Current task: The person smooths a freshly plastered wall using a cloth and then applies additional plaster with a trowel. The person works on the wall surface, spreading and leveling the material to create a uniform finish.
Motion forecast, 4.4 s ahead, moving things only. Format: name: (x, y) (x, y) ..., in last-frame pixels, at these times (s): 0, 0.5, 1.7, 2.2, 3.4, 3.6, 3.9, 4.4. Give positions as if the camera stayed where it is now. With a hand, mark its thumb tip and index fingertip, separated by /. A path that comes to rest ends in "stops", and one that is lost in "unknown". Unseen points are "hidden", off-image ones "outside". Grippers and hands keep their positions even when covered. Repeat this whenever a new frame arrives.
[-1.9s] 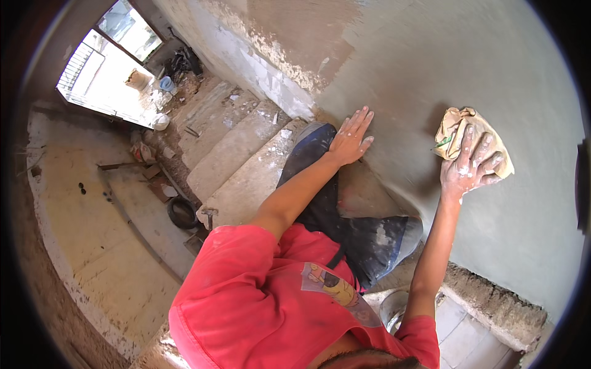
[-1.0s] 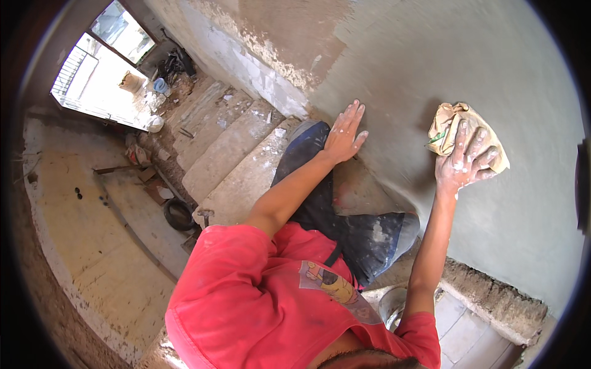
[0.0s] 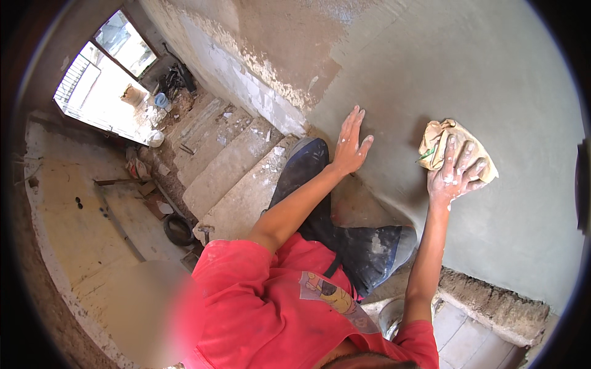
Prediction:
left hand: (370, 138)/(362, 112) (369, 135)/(361, 110) (367, 134)/(359, 109) (366, 131)/(359, 107) (355, 149)/(350, 123) stops
right hand: (434, 150)/(449, 137) (433, 150)/(449, 137) (435, 150)/(449, 137) (433, 149)/(450, 136) (446, 153)/(460, 136) stops

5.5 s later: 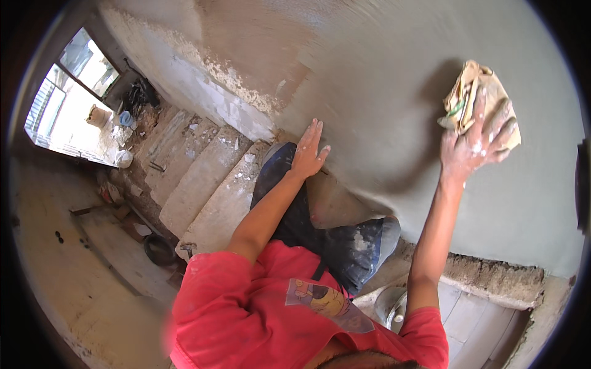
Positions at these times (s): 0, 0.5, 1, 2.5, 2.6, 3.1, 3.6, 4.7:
folded beige paper-like cloth pad: (480, 105) (439, 71) (415, 94) (439, 179) (428, 178) (429, 200) (400, 204) (385, 199)
left hand: (326, 148)/(320, 123) (322, 152)/(315, 125) (320, 152)/(314, 123) (313, 145)/(301, 119) (314, 144)/(301, 118) (320, 138)/(307, 111) (445, 86)/(456, 47) unknown
right hand: (450, 121)/(475, 96) (412, 97)/(414, 64) (399, 122)/(397, 91) (424, 174)/(439, 166) (413, 178)/(425, 165) (423, 187)/(440, 188) (404, 196)/(398, 196) (390, 196)/(382, 187)

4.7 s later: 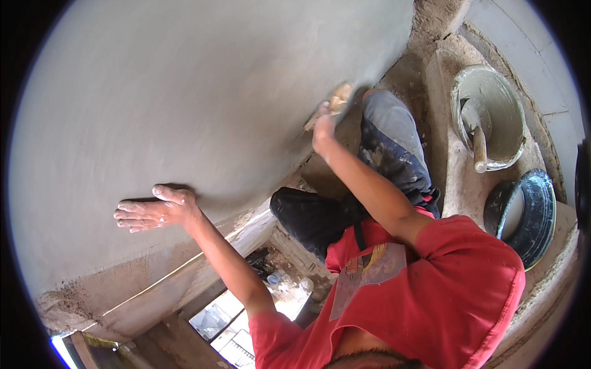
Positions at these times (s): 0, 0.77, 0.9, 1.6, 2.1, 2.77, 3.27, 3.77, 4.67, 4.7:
folded beige paper-like cloth pad: (332, 103) (329, 110) (322, 107) (335, 106) (330, 108) (333, 106) (332, 120) (336, 116) (299, 151) (307, 134)
right hand: (327, 102)/(319, 104) (327, 100)/(314, 105) (330, 99)/(321, 102) (337, 98)/(328, 100) (331, 98)/(324, 99) (333, 99)/(328, 100) (332, 111)/(324, 112) (334, 107)/(329, 108) (293, 162)/(290, 137) (299, 150)/(301, 123)

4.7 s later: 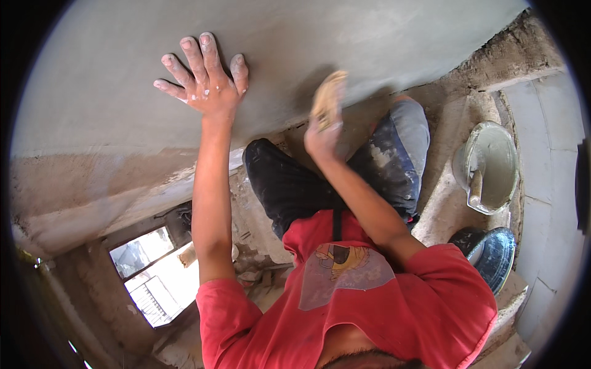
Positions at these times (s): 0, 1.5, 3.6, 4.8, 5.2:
folded beige paper-like cloth pad: (329, 98) (347, 56) hidden hidden hidden
left hand: (236, 56)/(208, 33) (210, 54)/(166, 42) (162, 33)/(132, 7) (167, 46)/(120, 37) (163, 52)/(118, 44)
right hand: (311, 109)/(329, 85) (344, 78)/(349, 46) unknown

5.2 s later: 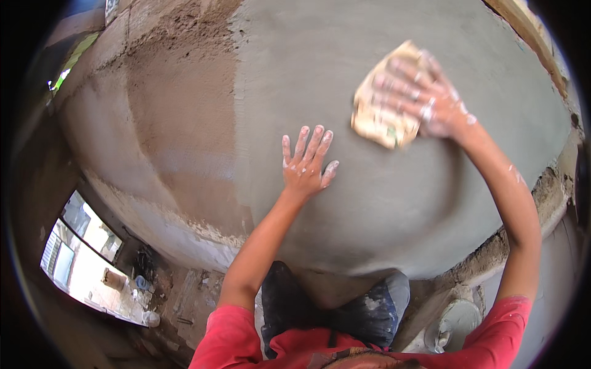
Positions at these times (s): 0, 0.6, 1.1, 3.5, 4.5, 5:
folded beige paper-like cloth pad: (392, 96) (478, 69) (425, 165) (402, 253) (397, 243) (403, 230)
left hand: (333, 161)/(328, 133) (341, 130)/(340, 95) (382, 85)/(393, 52) (379, 183)/(393, 167) (392, 213)/(411, 205) (392, 213)/(409, 205)
right hand: (408, 104)/(383, 93) (466, 82)/(467, 54) (422, 174)/(415, 160) (391, 234)/(406, 231) (385, 235)/(405, 240) (394, 236)/(414, 238)

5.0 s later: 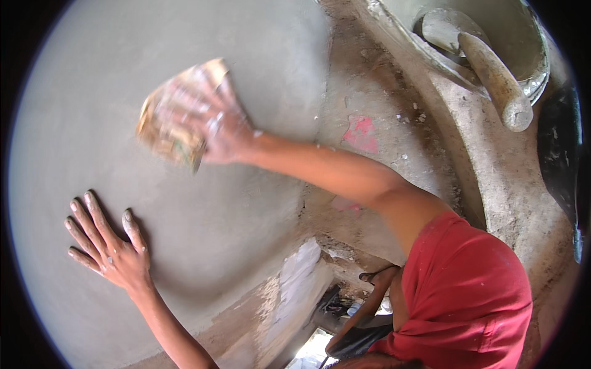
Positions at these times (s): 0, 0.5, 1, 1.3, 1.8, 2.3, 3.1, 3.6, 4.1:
folded beige paper-like cloth pad: (185, 113) (242, 62) (279, 46) (182, 129) (183, 118) (225, 68) (343, 150) (355, 161) (376, 159)
left hand: (121, 211)/(88, 191) (123, 211)/(91, 190) (125, 216)/(97, 192) (127, 218)/(99, 195) (131, 224)/(102, 201) (129, 239)/(101, 220) (130, 287)/(97, 272) (132, 285)/(100, 270) (152, 275)/(129, 270)
right hand: (210, 119)/(196, 82) (232, 75)/(241, 46) (244, 60)/(267, 36) (195, 129)/(178, 93) (193, 131)/(176, 102) (212, 98)/(223, 61) (356, 131)/(344, 130) (355, 150)/(356, 157) (387, 138)/(407, 120)

